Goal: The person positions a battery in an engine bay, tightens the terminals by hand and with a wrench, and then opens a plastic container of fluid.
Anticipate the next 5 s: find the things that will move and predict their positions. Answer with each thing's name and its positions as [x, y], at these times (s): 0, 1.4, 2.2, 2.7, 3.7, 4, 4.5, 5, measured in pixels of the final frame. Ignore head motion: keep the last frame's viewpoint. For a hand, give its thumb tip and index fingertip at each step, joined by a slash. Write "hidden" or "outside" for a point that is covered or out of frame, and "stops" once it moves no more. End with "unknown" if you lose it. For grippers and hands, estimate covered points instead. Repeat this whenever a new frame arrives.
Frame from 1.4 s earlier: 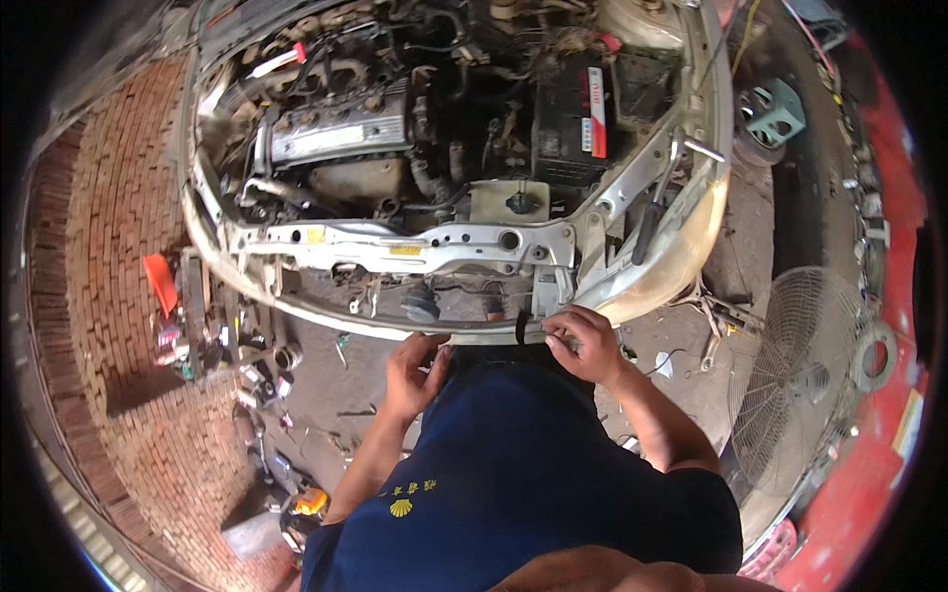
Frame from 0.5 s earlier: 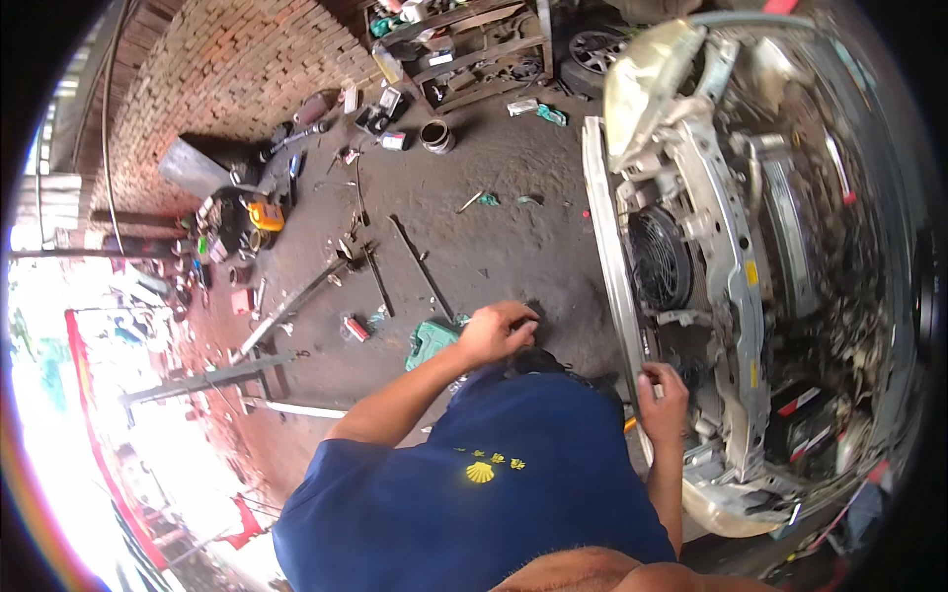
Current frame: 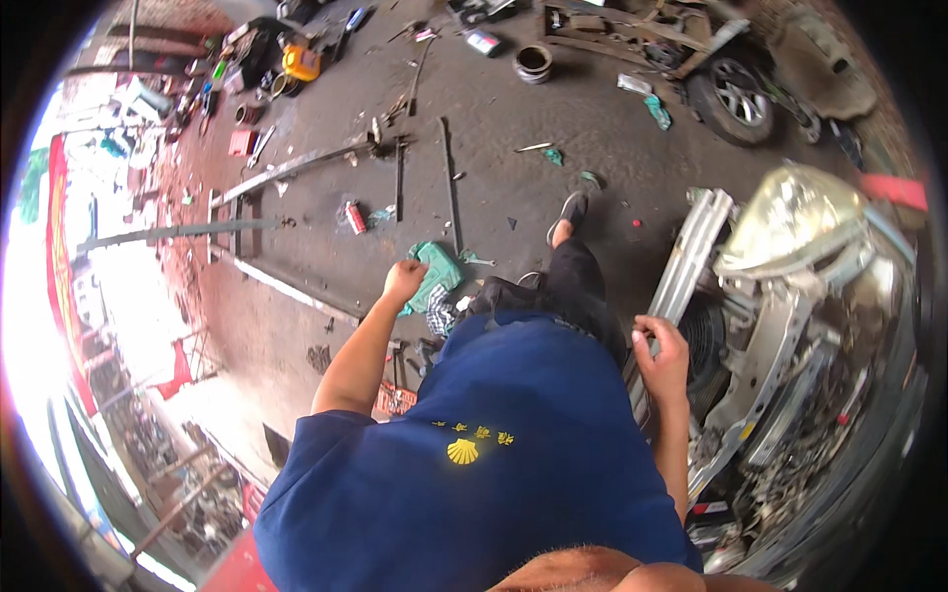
metal battery hold-down bracket: [413, 30] [413, 30] [391, 103] [370, 65] [638, 325] [682, 469] [711, 537] [707, 527]
left hand: [424, 268]/[419, 275] [395, 136]/[390, 144] [409, 127]/[405, 127] [386, 84]/[385, 81] [655, 335]/[648, 354] [696, 462]/[692, 484] [711, 541]/[710, 549] [710, 532]/[708, 539]
right hand: [638, 333]/[640, 319] [654, 261]/[654, 264] [592, 175]/[597, 183] [615, 217]/[624, 224] [644, 401]/[652, 404] [583, 489]/[587, 491] [626, 551]/[631, 554] [675, 546]/[680, 555]

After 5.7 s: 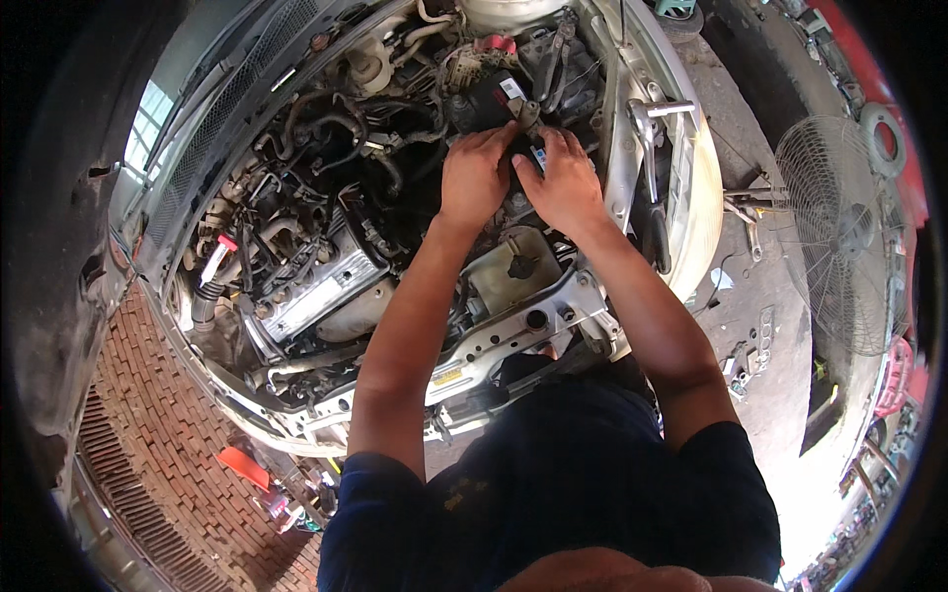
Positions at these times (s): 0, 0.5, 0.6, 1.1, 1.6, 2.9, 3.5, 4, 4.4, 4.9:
dark-handled pliers: [554, 65] [561, 33] hidden hidden hidden hidden hidden hidden hidden hidden
left hand: [504, 156]/[515, 124] [495, 149]/[510, 122] [495, 146]/[510, 121] [500, 146]/[514, 121] [504, 145]/[518, 120] [512, 144]/[528, 123] [503, 150]/[505, 134] [539, 129]/[528, 102] [551, 111]/[545, 97] [555, 113]/[545, 95]
right hand: [521, 156]/[544, 128] [539, 88]/[539, 66] [571, 85]/[567, 67] [558, 93]/[544, 83] [551, 87]/[536, 84] [549, 103]/[554, 95] [550, 101]/[551, 93] [549, 104]/[549, 90] [553, 99]/[560, 90] [551, 98]/[557, 89]

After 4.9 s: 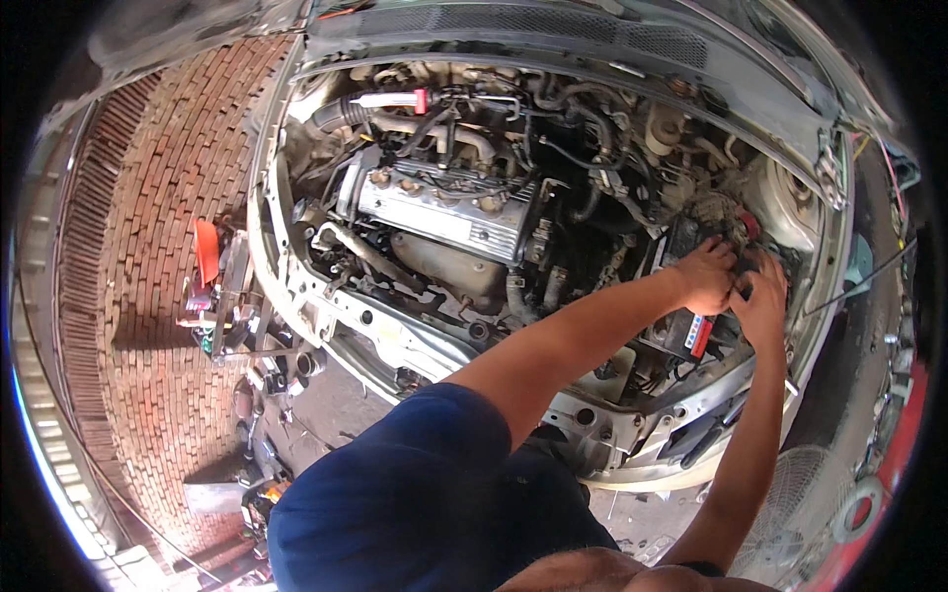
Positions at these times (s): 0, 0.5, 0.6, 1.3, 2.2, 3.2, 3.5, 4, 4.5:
right hand: [740, 294]/[748, 293] [800, 187]/[805, 178] [796, 163]/[800, 158] [791, 212]/[797, 209] [742, 300]/[744, 289] [738, 293]/[752, 288] [739, 298]/[753, 288] stops

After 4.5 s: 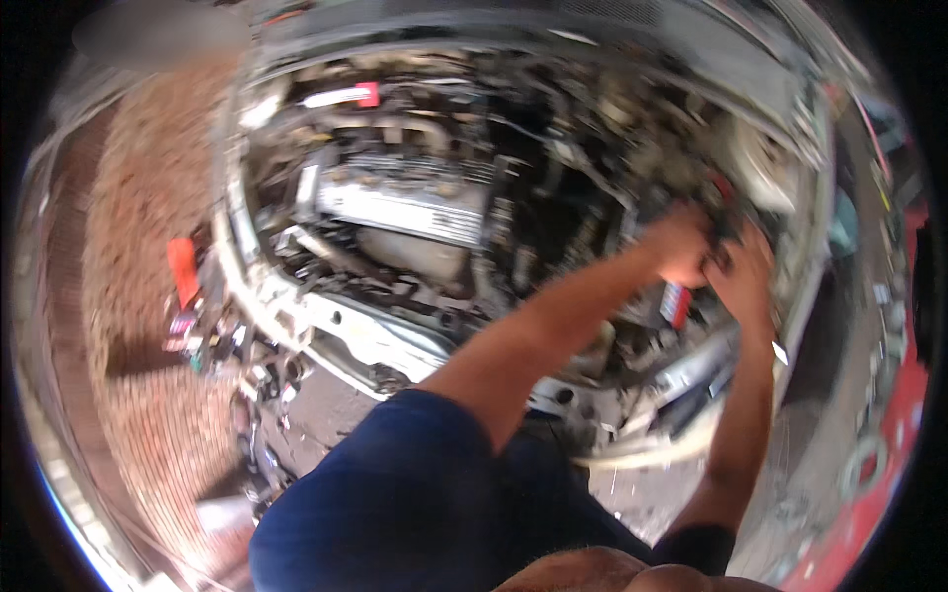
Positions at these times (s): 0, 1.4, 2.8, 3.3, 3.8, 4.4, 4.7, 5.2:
left hand: [700, 274]/[705, 257] [690, 275]/[697, 247] [694, 275]/[699, 244] [702, 281]/[703, 253] [703, 284]/[704, 255] [704, 267]/[709, 234] [706, 267]/[706, 235] [695, 273]/[701, 245]

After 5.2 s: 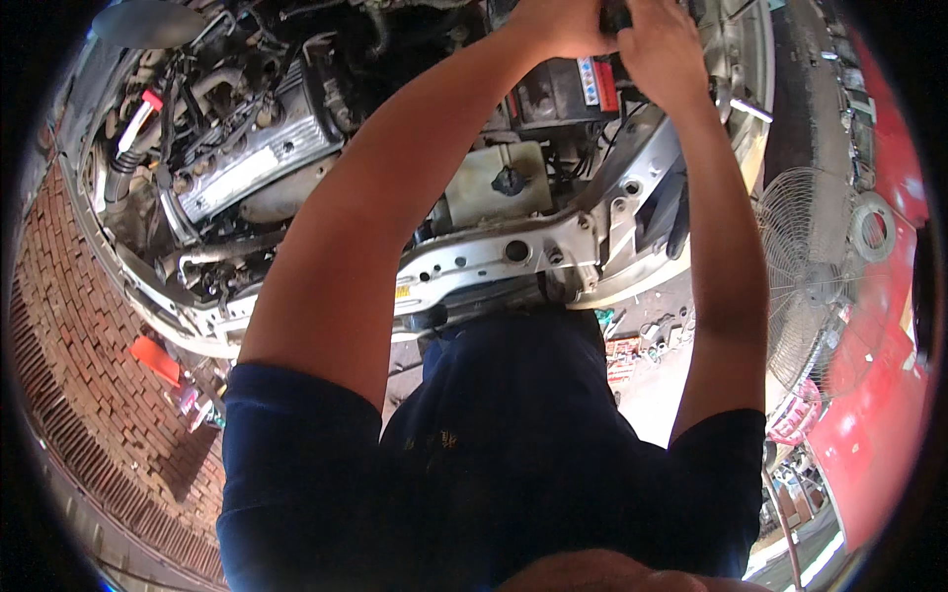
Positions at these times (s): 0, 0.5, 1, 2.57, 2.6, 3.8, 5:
left hand: [611, 44]/[603, 12] [610, 47]/[595, 6] [619, 43]/[606, 19] [598, 44]/[587, 7] [601, 46]/[589, 7] [352, 358]/[337, 345] [431, 398]/[425, 398]
right hand: [630, 32]/[620, 3] [630, 31]/outside [625, 30]/[632, 12] [654, 59]/[679, 22] [667, 82]/[695, 43] [508, 280]/[497, 247] [541, 43]/[533, 15]

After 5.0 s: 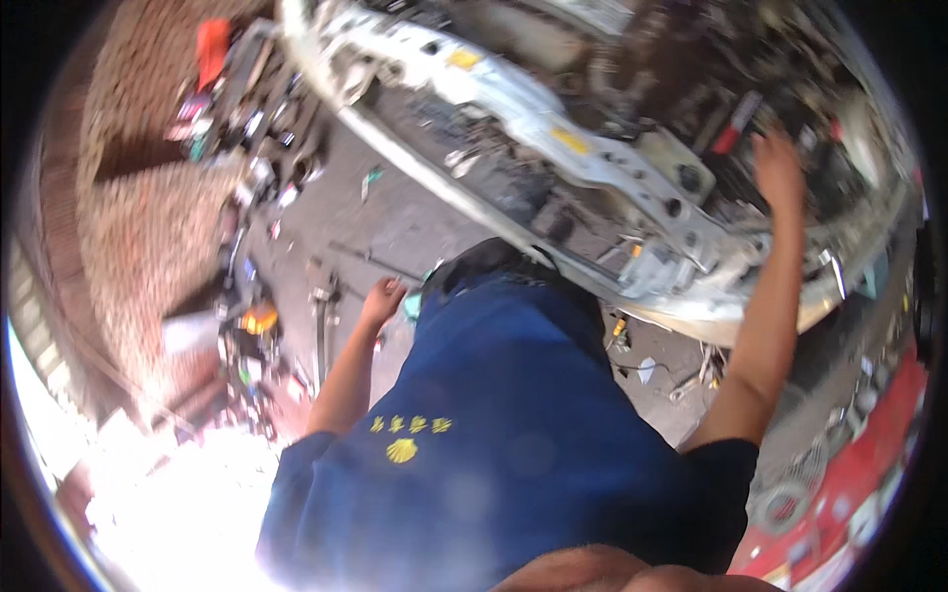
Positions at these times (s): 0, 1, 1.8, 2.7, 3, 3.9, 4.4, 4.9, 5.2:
left hand: [411, 282]/[403, 279] [189, 373]/[216, 372] [122, 318]/[146, 327] [273, 233]/[275, 238] [267, 203]/[270, 195] [275, 226]/[280, 230] [274, 239]/[281, 244] [246, 217]/[251, 219] [229, 180]/[235, 179]
right hand: [763, 142]/[771, 126] [394, 241]/[401, 240] [324, 179]/[329, 176] [321, 159]/[326, 155] [333, 145]/[340, 141] [312, 144]/[320, 140] [297, 131]/[307, 123] [343, 189]/[355, 189] [349, 212]/[360, 215]

